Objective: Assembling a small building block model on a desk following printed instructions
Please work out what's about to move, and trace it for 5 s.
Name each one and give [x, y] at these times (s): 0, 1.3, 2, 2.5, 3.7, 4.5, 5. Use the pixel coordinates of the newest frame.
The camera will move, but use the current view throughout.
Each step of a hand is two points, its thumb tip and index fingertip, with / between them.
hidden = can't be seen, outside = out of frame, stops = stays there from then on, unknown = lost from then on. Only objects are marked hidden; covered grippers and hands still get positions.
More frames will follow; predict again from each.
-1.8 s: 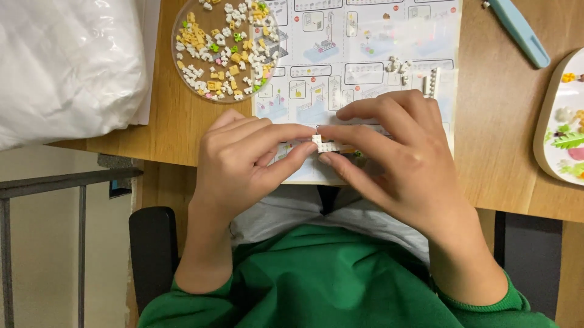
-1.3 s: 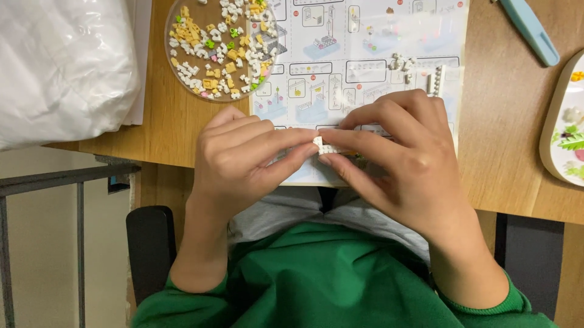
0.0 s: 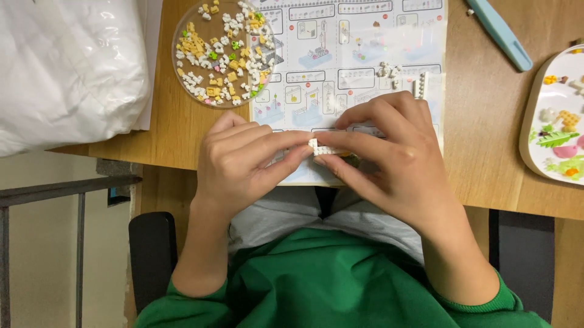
left hand: [310, 146]/[306, 138] [310, 145]/[310, 134] [308, 140]/[309, 134] [303, 134]/[308, 137] [302, 153]/[309, 150] [302, 152]/[308, 147] [305, 145]/[308, 142]
right hand: [320, 154]/[315, 135] [431, 69]/[427, 52] [428, 69]/[424, 54] [427, 71]/[424, 56] [421, 71]/[425, 53] stops

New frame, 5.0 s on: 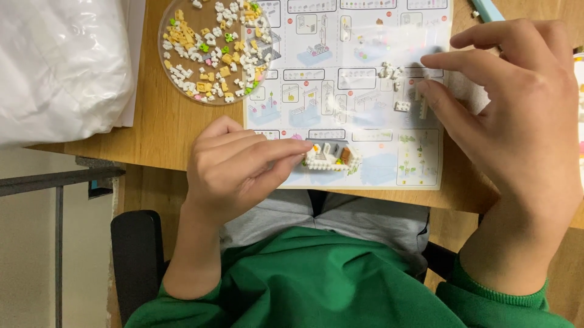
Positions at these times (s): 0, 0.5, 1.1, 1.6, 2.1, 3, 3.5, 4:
small building block model: [329, 157] [322, 148] [323, 147] [334, 142] [344, 149] [342, 154] [341, 154] [338, 156]
long white block strip: [423, 102] [423, 102] [423, 102] [423, 102] [423, 102] [432, 89] [353, 138] [340, 145]
left hand: [304, 148]/[306, 145] [292, 140]/[301, 131] [310, 150]/[304, 135] [318, 149]/[315, 132] [331, 159]/[326, 141] [329, 160]/[325, 144] stops
right hand: [422, 74]/[429, 57] [423, 75]/[429, 58] [421, 82]/[421, 64] [419, 85]/[418, 67] [437, 71]/[425, 61] [453, 105]/[452, 108] [379, 143]/[384, 141] [368, 145]/[370, 137]

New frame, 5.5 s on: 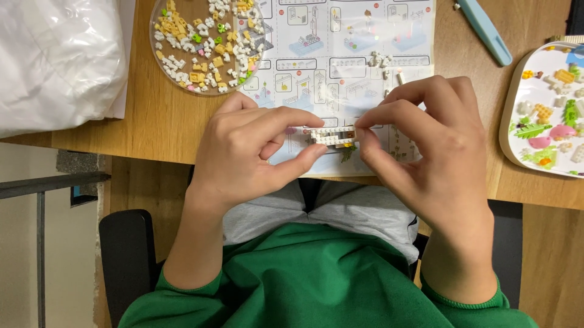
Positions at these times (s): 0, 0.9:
left hand: [323, 144]/[318, 130] [315, 134]/[313, 139]

